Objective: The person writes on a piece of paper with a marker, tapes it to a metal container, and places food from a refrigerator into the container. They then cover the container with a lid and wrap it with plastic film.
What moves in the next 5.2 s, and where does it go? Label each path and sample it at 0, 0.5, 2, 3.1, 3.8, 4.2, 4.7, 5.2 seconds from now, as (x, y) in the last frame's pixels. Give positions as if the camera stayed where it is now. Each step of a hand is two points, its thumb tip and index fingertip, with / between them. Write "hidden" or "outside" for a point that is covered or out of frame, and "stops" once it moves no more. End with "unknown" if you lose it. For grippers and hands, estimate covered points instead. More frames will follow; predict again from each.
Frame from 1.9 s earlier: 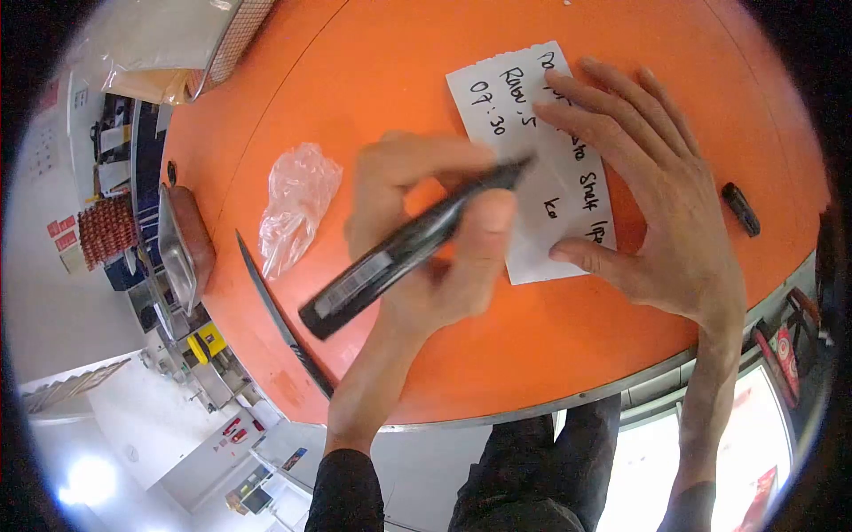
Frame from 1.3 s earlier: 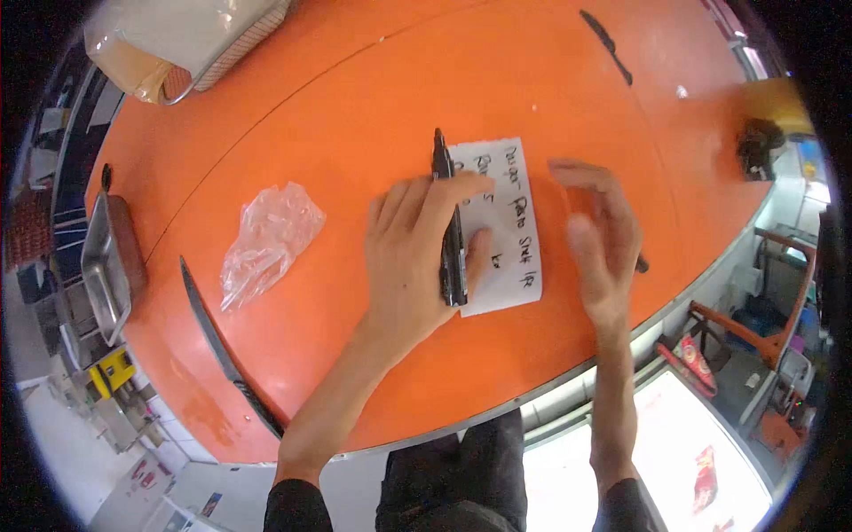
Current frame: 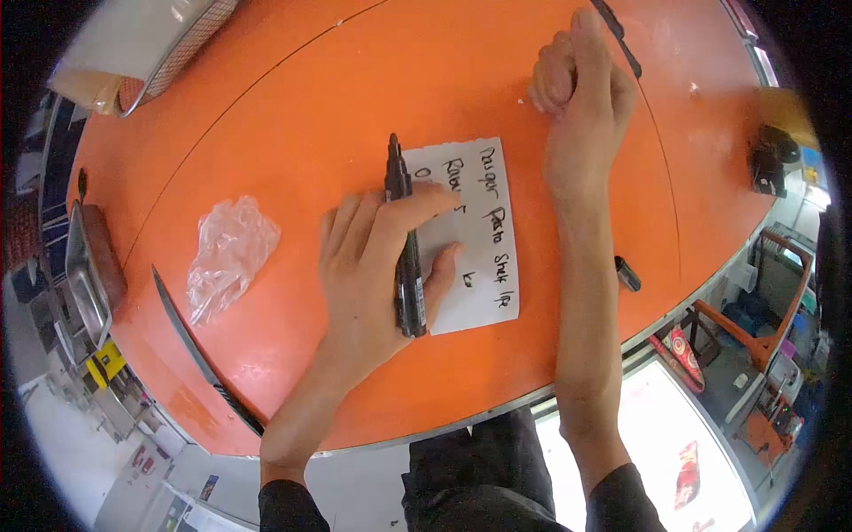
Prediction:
black permanent marker: (403, 237) (405, 237) (406, 237) (413, 356) (380, 307) (385, 304) (414, 327) (422, 285)
left hand: (441, 245)/(437, 197) (442, 244)/(441, 195) (445, 244)/(443, 196) (455, 346)/(420, 291) (450, 282)/(432, 269) (455, 282)/(437, 268) (468, 295)/(455, 280) (447, 259)/(473, 246)
right hand: (592, 18)/(576, 90) (588, 15)/(584, 98) (657, 27)/(534, 17) (510, 295)/(488, 244) (507, 286)/(483, 227) (505, 265)/(489, 209) (496, 289)/(492, 218) (496, 291)/(500, 215)

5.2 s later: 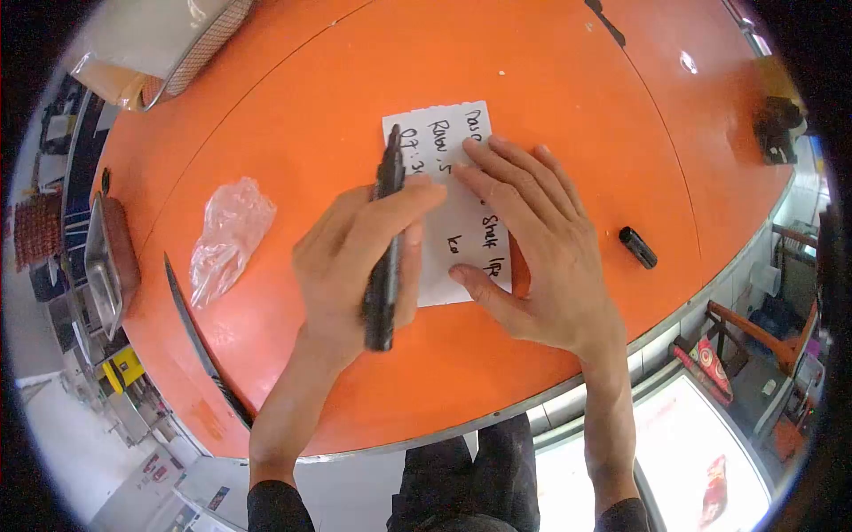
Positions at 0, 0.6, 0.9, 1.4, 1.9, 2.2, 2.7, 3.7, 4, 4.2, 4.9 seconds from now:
black permanent marker: (386, 239) (411, 234) (411, 234) (407, 233) (406, 232) (406, 231) (390, 238) (370, 261) (369, 268) (374, 271) (365, 270)
left hand: (415, 216)/(434, 193) (436, 228)/(450, 201) (435, 229)/(448, 201) (434, 229)/(444, 198) (433, 229)/(443, 197) (435, 230)/(444, 198) (441, 239)/(431, 191) (440, 245)/(401, 229) (438, 254)/(402, 235) stops
right hand: (479, 261)/(468, 169) (535, 214)/(569, 122) (549, 209)/(581, 120) (606, 204)/(600, 112) (605, 206)/(597, 110) (598, 225)/(562, 178) (520, 248)/(499, 198) (458, 265)/(473, 191) (459, 267)/(473, 193) stops

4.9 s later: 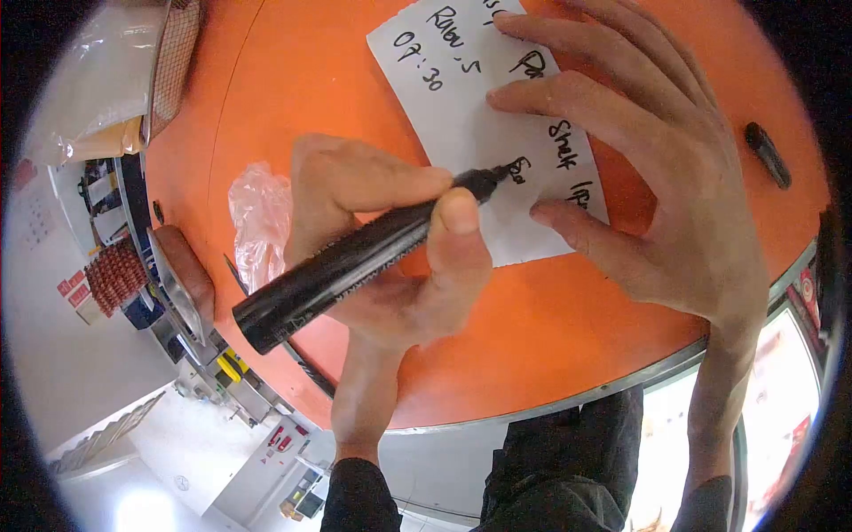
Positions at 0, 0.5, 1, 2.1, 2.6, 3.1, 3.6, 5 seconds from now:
black permanent marker: (369, 250) (380, 270) (394, 271) (393, 282) (400, 294) (405, 320) (414, 320) (432, 314)
left hand: (487, 197)/(427, 184) (502, 215)/(445, 194) (510, 220)/(453, 200) (519, 236)/(458, 212) (524, 257)/(464, 217) (541, 283)/(470, 254) (539, 260)/(477, 254) (541, 273)/(492, 238)
right hand: (526, 218)/(518, 97) (528, 221)/(516, 102) (531, 221)/(520, 102) (534, 214)/(519, 100) (532, 217)/(518, 104) (538, 209)/(526, 92) (538, 233)/(528, 91) (531, 235)/(516, 58)

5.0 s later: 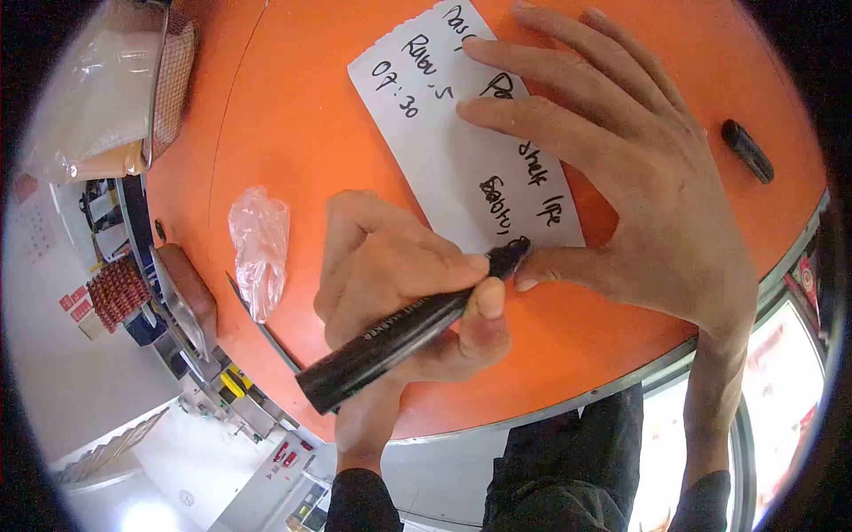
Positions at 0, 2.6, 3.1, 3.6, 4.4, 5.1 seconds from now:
black permanent marker: (410, 326) (349, 308) (352, 307) (345, 294) (303, 252) (257, 288)
black marker cap: (748, 150) (748, 150) (748, 150) (748, 150) (748, 150) (775, 194)
left hand: (512, 285)/(463, 255) (453, 270)/(389, 252) (452, 258)/(403, 257) (440, 256)/(393, 240) (354, 217)/(313, 198) (252, 243)/(255, 244)

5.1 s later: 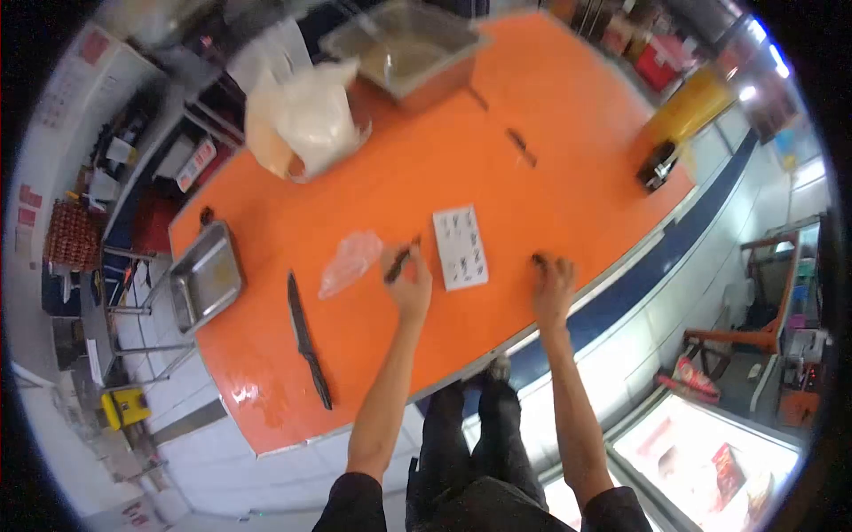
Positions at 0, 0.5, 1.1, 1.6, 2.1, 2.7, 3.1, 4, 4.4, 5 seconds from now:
black permanent marker: (401, 259) (488, 486) (625, 457) (621, 427) hidden hidden hidden hidden hidden hidden
black marker cap: (539, 261) (571, 433) (665, 432) (634, 413) hidden hidden hidden hidden hidden hidden
white paper label: (461, 247) (461, 247) (461, 247) (461, 247) (461, 247) (572, 270) (681, 288) (638, 226) (634, 217) (661, 198)
left hand: (415, 245)/(412, 247) (516, 473)/(507, 472) (629, 450)/(626, 444) (591, 392)/(608, 411) (451, 262)/(436, 260) (573, 258)/(566, 254) (689, 273)/(682, 266) (655, 167)/(649, 170) (664, 213)/(655, 216) (670, 251)/(660, 256)
right hand: (542, 265)/(541, 253) (567, 442)/(568, 430) (691, 409)/(678, 418) (672, 406)/(639, 424) (537, 476)/(529, 479) (612, 461)/(602, 462) (667, 441)/(656, 444) (642, 208)/(636, 197) (641, 197)/(641, 186) (675, 193)/(677, 177)

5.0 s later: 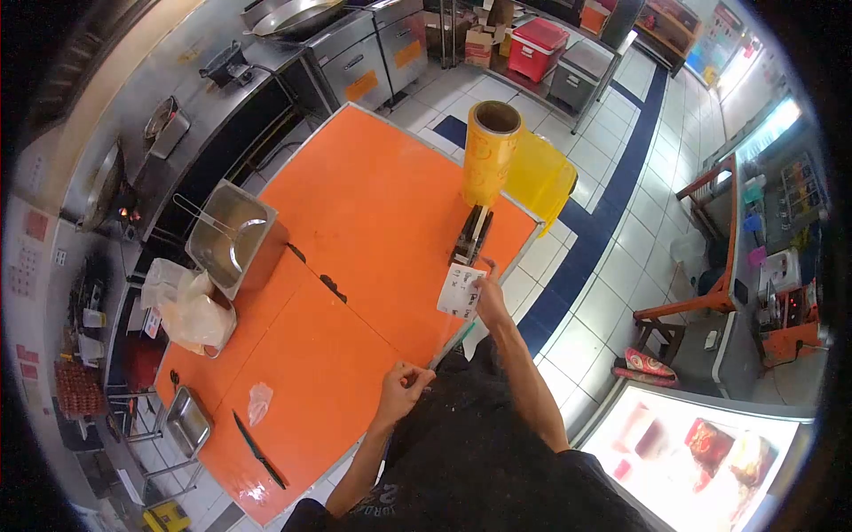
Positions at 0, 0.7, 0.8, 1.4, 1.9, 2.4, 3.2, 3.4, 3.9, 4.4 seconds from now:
white paper label: (461, 290) (456, 301) (456, 300) (428, 321) (442, 330) (685, 408) outside outside outside outside
glass refrigerator door with white chart: (690, 448) (690, 448) (690, 448) (690, 448) (690, 448) (690, 448) (758, 462) (748, 475) (793, 352) (751, 456)
left hand: (432, 371)/(428, 374) (432, 371)/(425, 374) (432, 372)/(425, 374) (389, 385)/(381, 388) (402, 391)/(389, 391) (577, 388)/(573, 385) outside outside (723, 458)/(722, 450) (709, 506)/(705, 503)
right hand: (473, 280)/(481, 255) (490, 301)/(464, 299) (488, 297)/(462, 300) (473, 258)/(455, 259) (470, 270)/(466, 269) (708, 397)/(735, 371) unknown

